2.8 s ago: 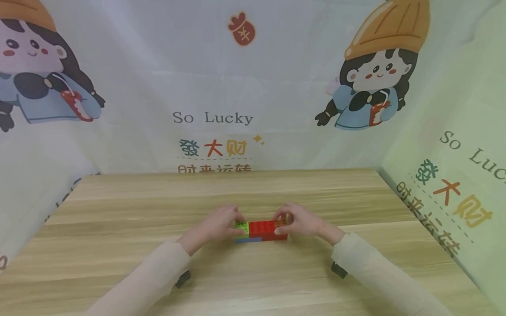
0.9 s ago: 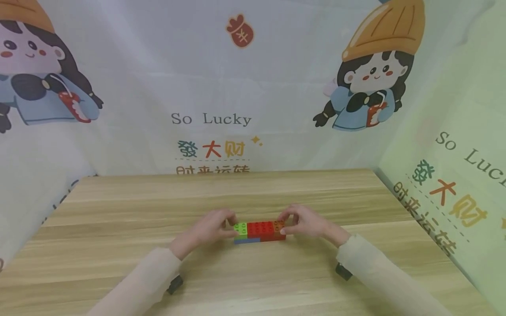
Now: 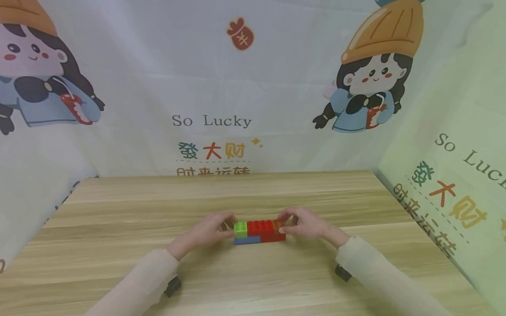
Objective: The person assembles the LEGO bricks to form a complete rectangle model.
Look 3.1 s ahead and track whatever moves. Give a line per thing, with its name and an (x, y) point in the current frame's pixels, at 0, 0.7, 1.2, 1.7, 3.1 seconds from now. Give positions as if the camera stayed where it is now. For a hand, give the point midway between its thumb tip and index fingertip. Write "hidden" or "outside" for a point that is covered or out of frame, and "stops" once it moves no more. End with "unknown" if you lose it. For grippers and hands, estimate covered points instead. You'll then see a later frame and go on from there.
lime green LEGO brick: (240, 228) (239, 221) (238, 220) (238, 219) (235, 211)
red, blue and orange LEGO assembly: (260, 232) (258, 225) (258, 224) (257, 223) (253, 216)
left hand: (233, 224) (235, 219) (235, 220) (234, 219) (232, 211)
right hand: (270, 220) (268, 219) (267, 219) (267, 218) (263, 210)

